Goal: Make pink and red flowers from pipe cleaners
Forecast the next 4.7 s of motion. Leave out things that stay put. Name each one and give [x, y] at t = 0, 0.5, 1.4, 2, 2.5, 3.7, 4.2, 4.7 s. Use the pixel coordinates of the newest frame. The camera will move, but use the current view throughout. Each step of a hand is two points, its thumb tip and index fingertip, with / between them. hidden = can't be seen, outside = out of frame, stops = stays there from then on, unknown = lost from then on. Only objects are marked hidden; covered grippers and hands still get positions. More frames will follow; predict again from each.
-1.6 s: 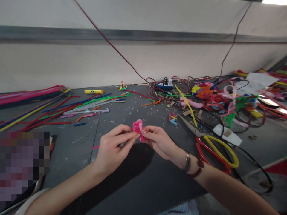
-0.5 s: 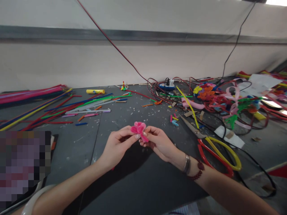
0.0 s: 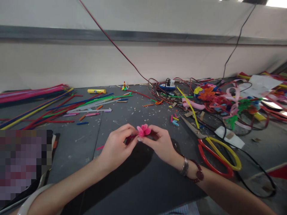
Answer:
pink pipe cleaner flower: [143, 131] [144, 128] [146, 131] [145, 129] [146, 127] [146, 126] [147, 125] [148, 126]
left hand: [138, 136]/[141, 139] [141, 134]/[143, 138] [138, 138]/[139, 142] [144, 138]/[141, 146] [142, 136]/[141, 143] [142, 136]/[139, 143] [142, 135]/[141, 142] [139, 135]/[139, 141]
right hand: [140, 140]/[141, 135] [144, 131]/[141, 132] [141, 136]/[141, 134] [144, 133]/[142, 135] stops

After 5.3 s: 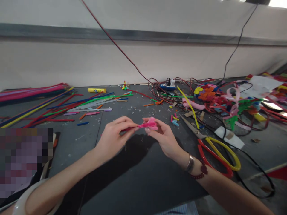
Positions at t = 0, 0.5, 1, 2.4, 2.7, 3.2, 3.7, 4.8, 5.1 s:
pink pipe cleaner flower: [150, 124] [141, 130] [137, 133] [137, 133] [138, 135] [138, 131] [138, 130] [136, 129] [136, 132]
left hand: [138, 130]/[140, 131] [135, 133]/[140, 127] [135, 134]/[139, 130] [137, 138]/[143, 129] [137, 138]/[144, 130] [137, 133]/[140, 127] [138, 133]/[140, 127] stops
right hand: [146, 130]/[145, 122] [144, 135]/[138, 126] [143, 134]/[141, 133] [143, 138]/[139, 138] [143, 135]/[141, 137] [139, 138]/[139, 135] [142, 133]/[138, 135] stops

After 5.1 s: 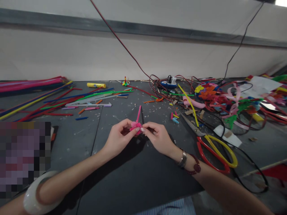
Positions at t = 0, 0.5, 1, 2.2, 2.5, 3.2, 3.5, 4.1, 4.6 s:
pink pipe cleaner flower: [136, 127] [137, 124] [136, 126] [136, 125] [137, 126] [137, 127] [137, 125] [139, 123] [140, 122]
left hand: [140, 130]/[137, 129] [139, 129]/[139, 126] [139, 129]/[139, 126] [139, 126]/[138, 124] [138, 127]/[138, 127] [140, 128]/[138, 129] [138, 124]/[138, 126] stops

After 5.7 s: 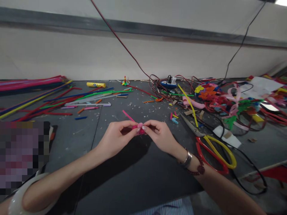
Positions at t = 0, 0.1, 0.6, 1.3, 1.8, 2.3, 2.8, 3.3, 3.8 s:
pink pipe cleaner flower: [139, 128] [140, 129] [138, 128] [140, 126] [141, 128] [140, 128] [141, 123] [150, 122] [134, 131]
left hand: [140, 130]/[142, 128] [140, 131]/[142, 130] [141, 129]/[142, 129] [139, 127]/[141, 127] [141, 129]/[143, 122] [139, 128]/[140, 125] [136, 124]/[137, 121] [140, 132]/[142, 119] [140, 140]/[140, 127]
right hand: [143, 128]/[140, 130] [143, 128]/[139, 130] [142, 126]/[141, 131] [139, 131]/[138, 133] [144, 127]/[143, 125] [143, 126]/[142, 128] [146, 125]/[142, 118] [148, 124]/[144, 125] [144, 129]/[137, 129]

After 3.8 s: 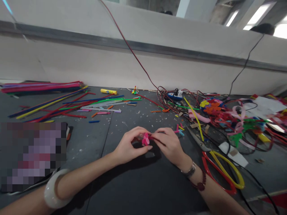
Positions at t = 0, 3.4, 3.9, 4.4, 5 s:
pink pipe cleaner flower: [146, 139] [148, 107] stops
bunch of red pipe cleaners: [63, 110] [64, 91] [82, 103] [114, 123] [129, 133]
single red pipe cleaner: hidden hidden hidden [97, 155] [118, 174]
left hand: [152, 148]/[152, 135] [71, 96]/[67, 97] unknown
right hand: [155, 138]/[149, 137] [163, 132]/[158, 133] [163, 133]/[157, 133] [166, 131]/[162, 122] [163, 136]/[156, 133]

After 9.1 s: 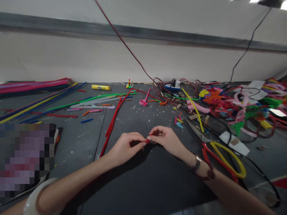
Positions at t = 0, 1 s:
single red pipe cleaner: [123, 161] [128, 154]
left hand: [148, 146]/[150, 148] [145, 143]/[145, 144]
right hand: [148, 139]/[148, 139] [148, 141]/[144, 144]

